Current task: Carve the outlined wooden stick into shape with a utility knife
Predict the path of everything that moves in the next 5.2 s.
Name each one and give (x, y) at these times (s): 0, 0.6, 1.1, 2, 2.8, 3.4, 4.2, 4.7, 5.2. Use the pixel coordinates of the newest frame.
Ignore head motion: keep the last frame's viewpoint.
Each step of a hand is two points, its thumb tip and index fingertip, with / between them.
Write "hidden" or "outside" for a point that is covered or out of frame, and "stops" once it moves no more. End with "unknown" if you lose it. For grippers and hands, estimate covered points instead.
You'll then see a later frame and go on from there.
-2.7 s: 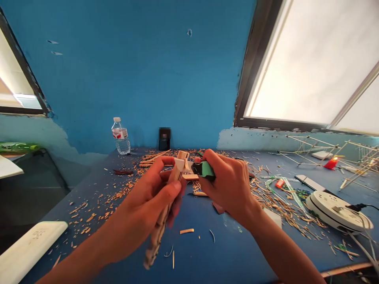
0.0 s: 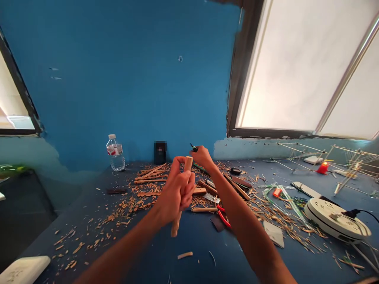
wooden stick with black outline: (182, 196) (169, 200) (182, 205) (187, 190) (171, 183) (170, 179) (162, 183) (167, 184) (172, 185)
green and black utility knife: hidden (220, 169) (219, 165) (236, 154) (192, 173) (181, 165) (193, 174) (189, 176) (198, 139)
left hand: (196, 169)/(194, 172) (177, 167)/(188, 170) (193, 176)/(198, 163) (194, 180)/(196, 183) (190, 171)/(185, 172) (183, 165)/(184, 170) (180, 176)/(175, 173) (185, 175)/(177, 178) (186, 171)/(178, 179)

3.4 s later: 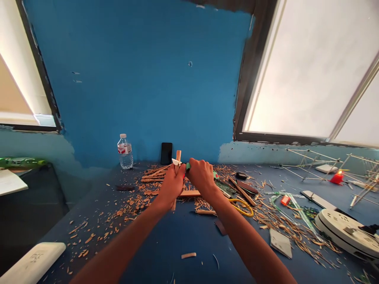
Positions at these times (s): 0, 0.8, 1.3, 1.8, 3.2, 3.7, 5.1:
wooden stick with black outline: (176, 178) (172, 180) (176, 182) (179, 184) (184, 199) (184, 199) (188, 208)
green and black utility knife: (187, 166) (200, 174) (196, 176) (204, 141) (202, 157) (216, 154) (199, 163)
left hand: (189, 165)/(190, 170) (190, 174)/(183, 172) (193, 174)/(186, 177) (194, 171)/(186, 179) (200, 181)/(194, 191) (196, 184)/(194, 185) (202, 187)/(200, 192)
right hand: (187, 165)/(192, 164) (195, 177)/(203, 177) (194, 176)/(197, 177) (198, 146)/(202, 145) (198, 164)/(203, 163) (207, 154)/(212, 159) (195, 166)/(200, 164)

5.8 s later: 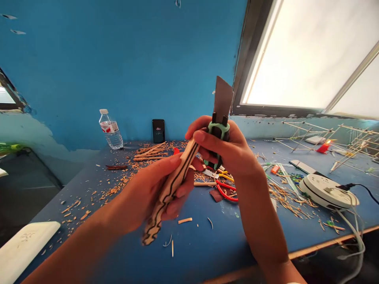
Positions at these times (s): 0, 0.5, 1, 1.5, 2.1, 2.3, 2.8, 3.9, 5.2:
wooden stick with black outline: (171, 189) (170, 177) (160, 175) (169, 174) (157, 169) (154, 167) (137, 171) (180, 168) (158, 192)
green and black utility knife: (219, 130) (229, 123) (191, 150) (210, 108) (255, 111) (250, 150) (237, 149) hidden (204, 133)
left hand: (182, 154)/(190, 180) (180, 157)/(191, 162) (176, 156)/(176, 161) (193, 154)/(185, 157) (167, 149)/(179, 148) (165, 149)/(176, 148) (148, 142)/(157, 139) (188, 144)/(187, 147) (174, 158)/(167, 172)
right hand: (192, 132)/(193, 142) (205, 119)/(209, 134) (187, 146)/(193, 152) (202, 110)/(207, 111) (224, 107)/(234, 125) (231, 144)/(237, 150) (219, 151)/(225, 156) unknown

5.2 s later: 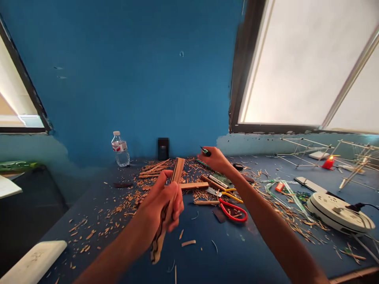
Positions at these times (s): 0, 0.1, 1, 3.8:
wooden stick with black outline: (168, 209) (163, 227) (179, 259) hidden
green and black utility knife: (206, 152) (205, 170) (191, 209) (198, 255)
left hand: (181, 178)/(175, 191) (176, 189)/(174, 201) (189, 244)/(188, 234) unknown
right hand: (196, 155)/(199, 154) (193, 172)/(196, 171) (192, 207)/(197, 209) (200, 266)/(191, 241)

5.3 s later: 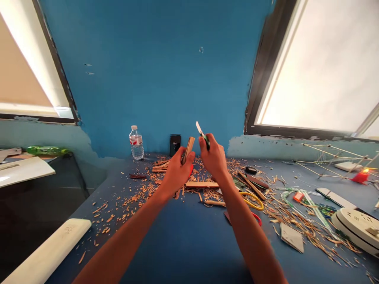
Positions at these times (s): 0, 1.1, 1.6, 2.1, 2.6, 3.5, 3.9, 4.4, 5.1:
wooden stick with black outline: (184, 164) (178, 162) (178, 168) (194, 183) (185, 170) (182, 170) (183, 170) (191, 173) (184, 165)
green and black utility knife: (205, 139) (196, 157) (190, 155) (213, 140) (201, 158) (194, 154) (192, 153) (203, 149) (201, 157)
left hand: (194, 152)/(193, 155) (193, 151)/(188, 150) (190, 148)/(187, 154) (204, 163)/(202, 165) (201, 160)/(195, 152) (194, 150)/(192, 148) (192, 152)/(190, 150) (205, 155)/(198, 153) (200, 154)/(193, 144)
right hand: (199, 138)/(199, 143) (199, 151)/(202, 164) (197, 149)/(196, 159) (216, 135)/(210, 147) (205, 148)/(207, 164) (198, 148)/(198, 157) (190, 155)/(196, 155) (206, 139)/(205, 156) (208, 145)/(210, 164)

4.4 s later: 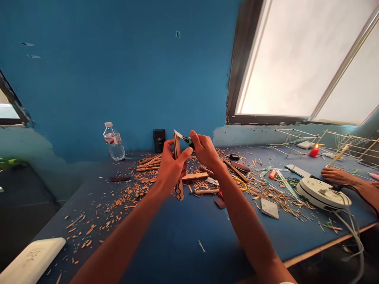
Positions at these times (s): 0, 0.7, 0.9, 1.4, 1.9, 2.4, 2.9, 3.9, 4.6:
wooden stick with black outline: (178, 167) (169, 159) (171, 165) (187, 173) (176, 163) (172, 161) (167, 158) (167, 168) (182, 178)
green and black utility knife: (189, 141) (187, 149) (185, 148) (207, 135) (194, 154) (189, 151) (180, 144) (186, 150) (216, 135)
left hand: (191, 147)/(184, 145) (185, 145)/(177, 135) (184, 141)/(179, 143) (204, 155)/(199, 157) (204, 161)/(189, 140) (188, 146)/(180, 143) (180, 140)/(173, 148) (185, 143)/(176, 144) (190, 146)/(191, 155)
right hand: (191, 130)/(192, 148) (193, 135)/(197, 155) (190, 135)/(192, 152) (211, 122)/(208, 140) (198, 138)/(205, 157) (195, 136)/(200, 156) (187, 134)/(185, 151) (186, 137)/(193, 156) (218, 119)/(211, 139)

